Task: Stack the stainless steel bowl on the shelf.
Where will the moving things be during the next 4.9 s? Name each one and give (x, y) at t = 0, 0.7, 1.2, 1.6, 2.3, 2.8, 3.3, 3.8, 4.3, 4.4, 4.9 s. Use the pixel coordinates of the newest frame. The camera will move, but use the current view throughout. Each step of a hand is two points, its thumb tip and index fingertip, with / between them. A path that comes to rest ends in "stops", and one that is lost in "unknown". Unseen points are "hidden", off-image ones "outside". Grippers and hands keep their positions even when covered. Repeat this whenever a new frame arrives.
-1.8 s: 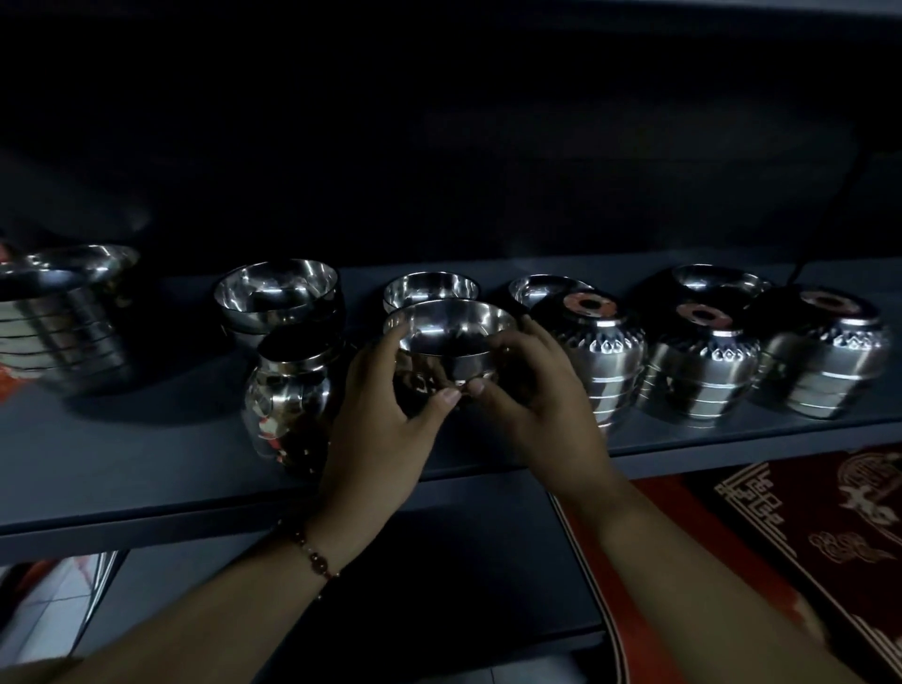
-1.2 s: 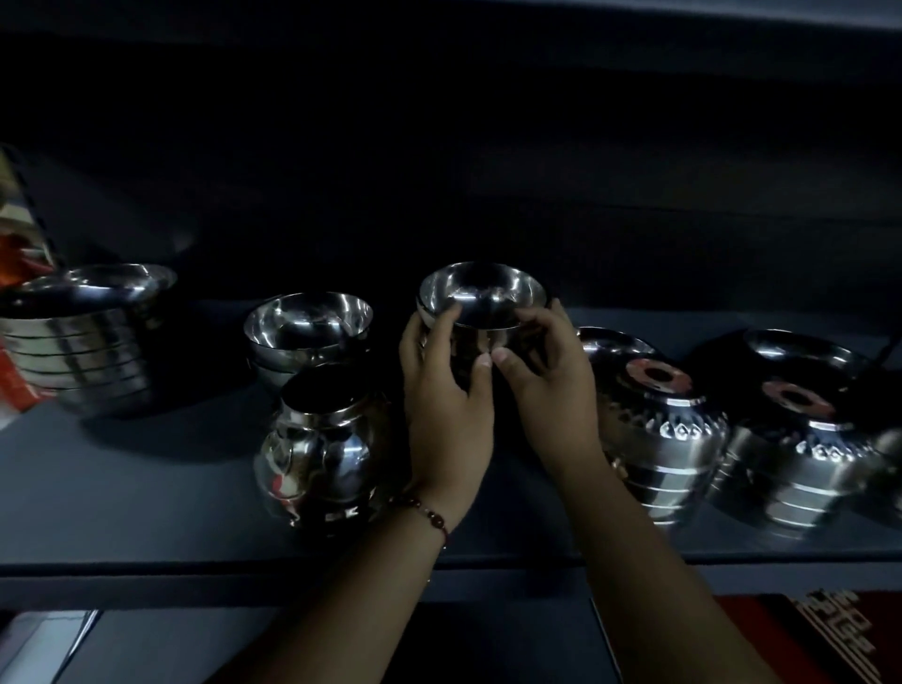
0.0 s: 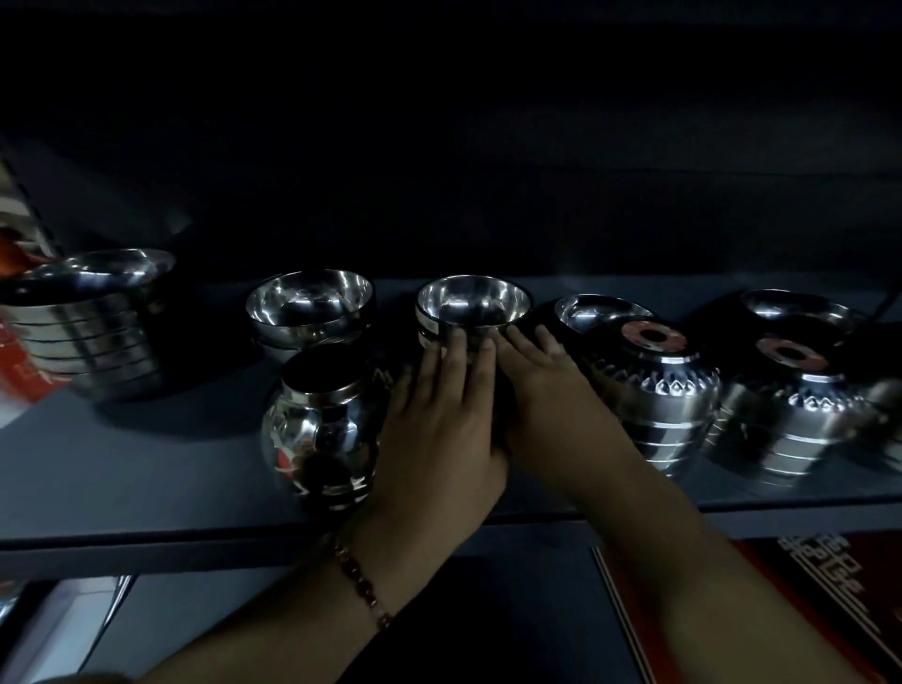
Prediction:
smooth stainless steel bowl: (326, 405) (309, 408) (247, 398) (313, 357) (516, 401) (440, 421) (456, 328) (473, 256) (469, 295) (468, 294) (460, 292)
left hand: (500, 432)/(484, 330) (329, 493)/(288, 371) (272, 487)/(205, 354) (335, 482)/(202, 306) (441, 421)/(435, 366) (460, 475)/(417, 388) (445, 382)/(389, 307) (462, 301)/(418, 248) (467, 321)/(425, 275) (465, 325)/(424, 274) (430, 391)/(413, 335)
right hand: (486, 391)/(484, 329) (334, 480)/(357, 384) (290, 485)/(310, 364) (386, 412)/(413, 310) (562, 400)/(546, 414) (508, 396)/(515, 357) (466, 390)/(518, 287) (488, 305)/(534, 233) (482, 324)/(523, 260) (481, 327)/(533, 264) (474, 382)/(500, 297)

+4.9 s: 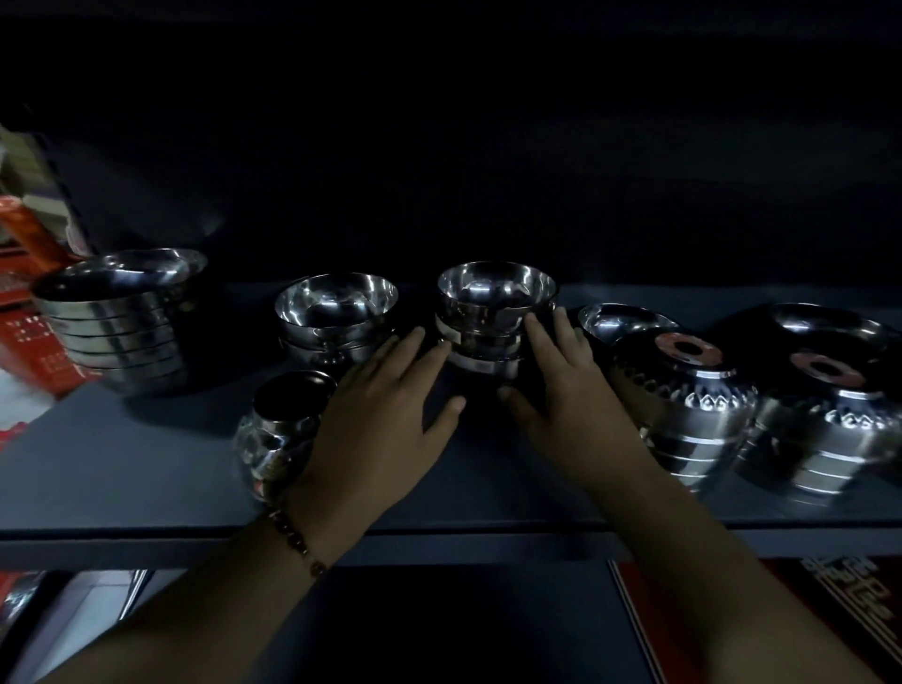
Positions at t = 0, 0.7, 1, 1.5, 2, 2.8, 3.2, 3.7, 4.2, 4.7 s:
smooth stainless steel bowl: (280, 430) (283, 446) (277, 435) (343, 440) (466, 430) (478, 365) (492, 274) (504, 243) (490, 268) (472, 264)
left hand: (458, 396)/(441, 340) (326, 510)/(289, 392) (324, 505)/(284, 385) (322, 463)/(324, 391) (401, 507)/(365, 357) (454, 414)/(421, 314) (478, 320)/(419, 255) (490, 275)/(453, 238) (484, 312)/(450, 272) (462, 311)/(421, 270)
right hand: (502, 389)/(530, 304) (322, 512)/(335, 401) (331, 507)/(334, 393) (426, 429)/(422, 365) (499, 425)/(488, 442) (489, 426)/(542, 319) (513, 322)/(573, 234) (517, 281)/(565, 220) (490, 322)/(557, 249) (467, 341)/(521, 266)

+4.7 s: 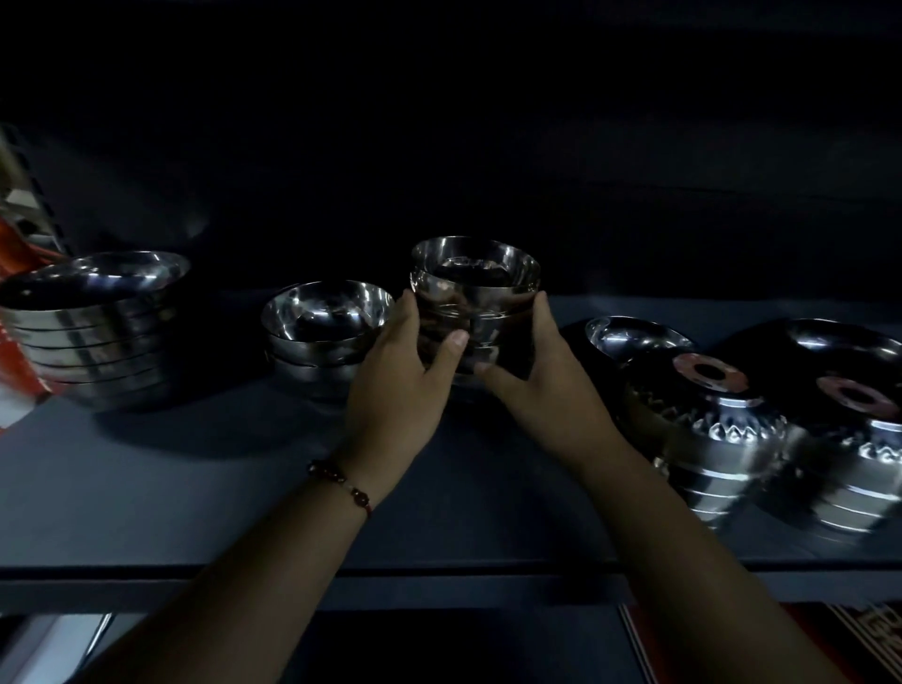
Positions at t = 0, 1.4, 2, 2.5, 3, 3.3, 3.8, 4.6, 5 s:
patterned steel bowl with red label: (708, 406) (613, 411) (655, 374) (802, 474) (799, 515) (827, 410) (713, 330) (669, 337) (669, 337)
patterned steel bowl with red label: (708, 463) (708, 463) (708, 463) (708, 463) (708, 463) (708, 463) (708, 463) (708, 463) (584, 439)
left hand: (463, 328)/(419, 281) (598, 493)/(591, 367) (664, 494)/(614, 321) (835, 493)/(750, 464) (850, 623)/(796, 470) (819, 460)/(763, 391) (677, 358)/(648, 321) (685, 370)/(657, 313) (648, 518)/(618, 388)
right hand: (468, 361)/(527, 279) (627, 503)/(672, 403) (705, 473)/(767, 350) (849, 468)/(824, 464) (888, 506)/(838, 484) (806, 486)/(860, 409) (693, 365)/(731, 352) (652, 400)/(646, 340) (645, 474)/(630, 406)

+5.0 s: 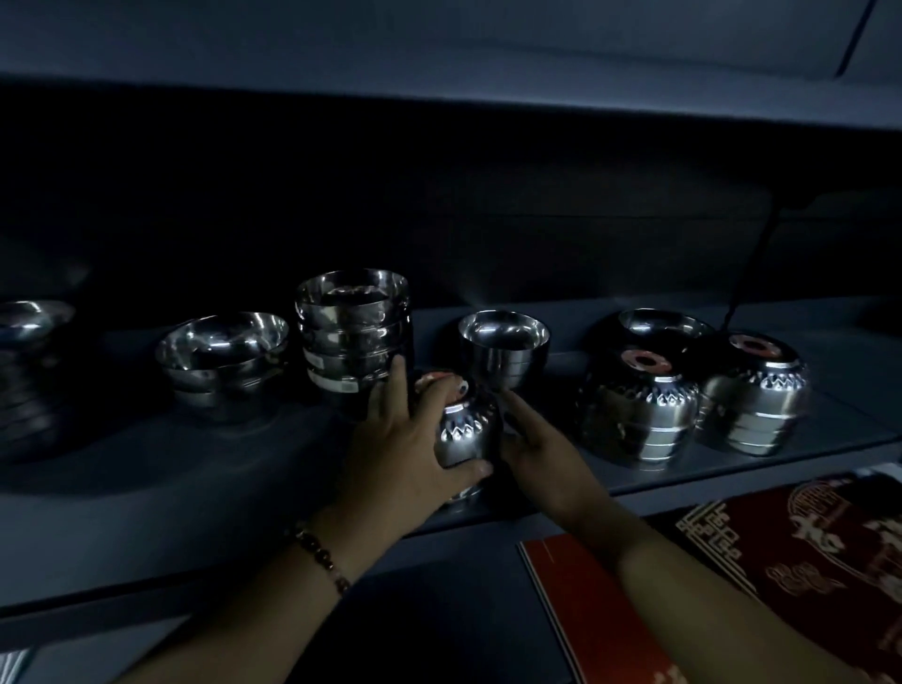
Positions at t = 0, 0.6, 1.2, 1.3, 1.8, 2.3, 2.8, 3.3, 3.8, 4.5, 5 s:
patterned steel bowl with red label: (454, 420) (375, 412) (507, 407) (545, 438) (581, 473) (577, 367) (526, 301) (511, 328) (502, 344) stops
patterned steel bowl with red label: (383, 427) (383, 427) (383, 427) (383, 427) (383, 427) (383, 427) (383, 427) (383, 427) (383, 427) (392, 434) (422, 410)
left hand: (492, 469)/(466, 374) (432, 477)/(395, 360) (507, 402)/(498, 385) (509, 373)/(541, 410) (591, 561)/(549, 421) (564, 403)/(519, 340) (511, 329)/(494, 318) (493, 350)/(476, 331) (467, 435)/(444, 369) (418, 495)/(387, 393) (457, 492)/(402, 362)
right hand: (499, 439)/(485, 388) (446, 463)/(452, 388) (559, 407)/(551, 379) (579, 414)/(564, 413) (601, 464)/(591, 467) (568, 408)/(594, 352) (519, 335)/(542, 305) (502, 366)/(528, 322) (502, 419)/(502, 350) (427, 502)/(439, 419) (475, 460)/(494, 368)

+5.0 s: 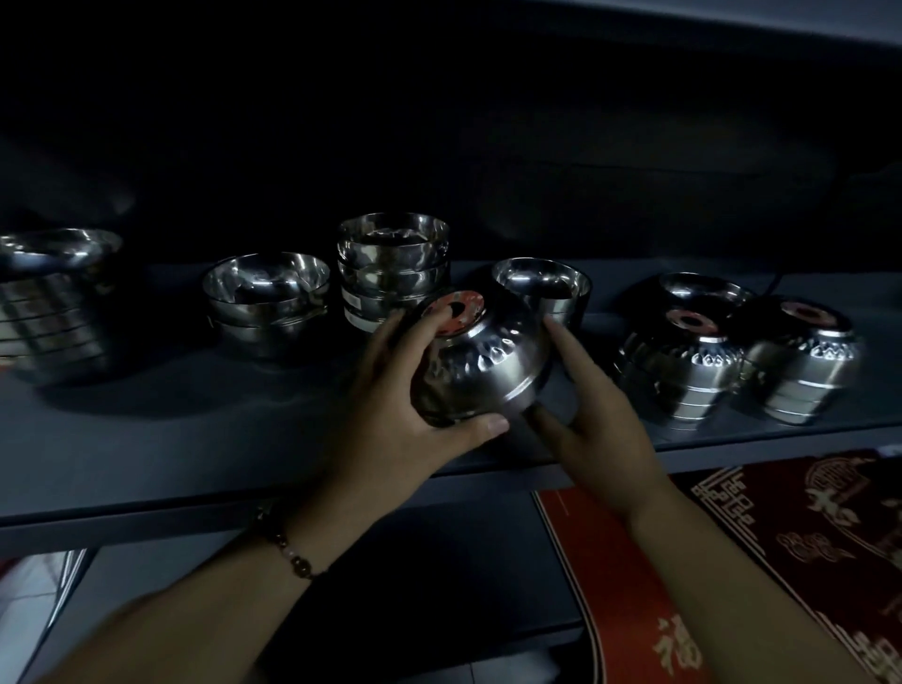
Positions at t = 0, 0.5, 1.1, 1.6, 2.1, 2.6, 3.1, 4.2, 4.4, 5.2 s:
patterned steel bowl with red label: (476, 353) (571, 404) (601, 405) (584, 337) (570, 245) (548, 271) stops
patterned steel bowl with red label: (417, 418) (417, 418) (417, 418) (417, 418) (417, 418) (417, 418) (417, 418) (450, 368) (481, 394) (544, 395)
left hand: (511, 431)/(463, 302) (532, 360)/(553, 374) (603, 497)/(577, 357) (585, 356)/(533, 290) (553, 268)/(519, 227) (538, 287)/(509, 244) (481, 407)/(463, 339) (468, 410)/(430, 343) (429, 331)/(468, 351) (567, 468)/(543, 379)
right hand: (520, 406)/(544, 317) (614, 367)/(598, 353) (635, 398)/(628, 396) (597, 380)/(619, 310) (569, 280)/(597, 242) (546, 302)/(561, 257) (508, 407)/(513, 336) (494, 403)/(512, 324) (532, 382)/(521, 340) (593, 373)/(572, 376)

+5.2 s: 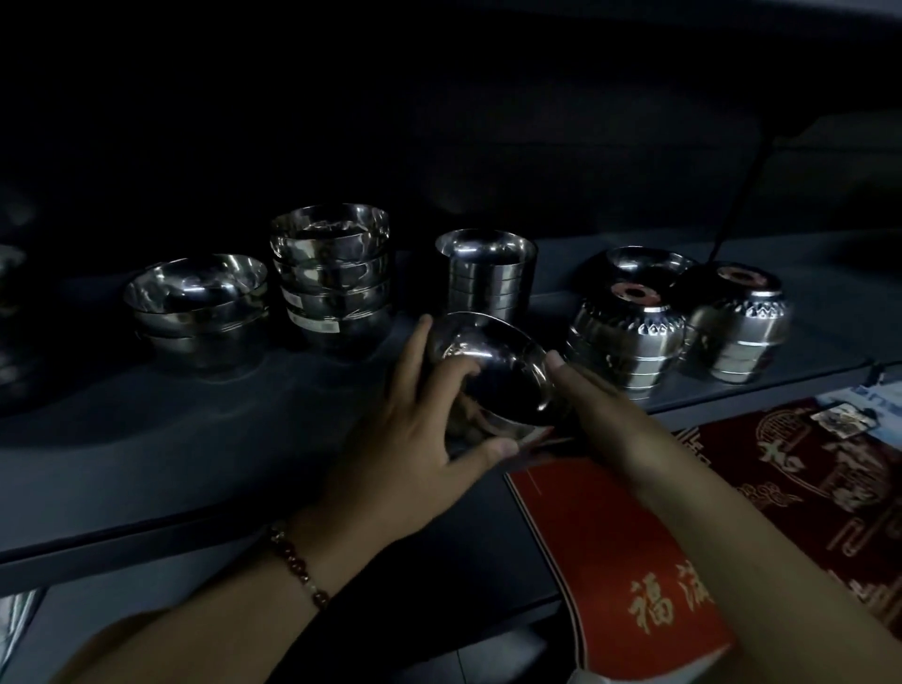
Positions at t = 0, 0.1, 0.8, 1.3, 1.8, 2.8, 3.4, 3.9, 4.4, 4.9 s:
patterned steel bowl with red label: (492, 379) (487, 358) (503, 219) (491, 240) stops
patterned steel bowl with red label: (631, 320) (631, 320) (631, 320) (631, 320) (631, 320) (627, 309) (617, 323) (513, 317) (525, 314) (520, 263)
left hand: (516, 450)/(488, 363) (504, 414)/(468, 362) (497, 255)/(454, 213) (490, 264)/(460, 233) (520, 312)/(503, 255) (625, 354)/(598, 280) (583, 398)/(580, 298) (522, 367)/(487, 299) (511, 338)/(462, 283) (513, 304)/(464, 242)
right hand: (535, 353)/(522, 358) (543, 368)/(540, 319) (513, 256)/(538, 209) (501, 274)/(518, 240) (542, 319)/(555, 252) (640, 367)/(694, 294) (692, 294)/(677, 304) (578, 316)/(566, 328) (555, 347)/(597, 278) (545, 292)/(584, 243)

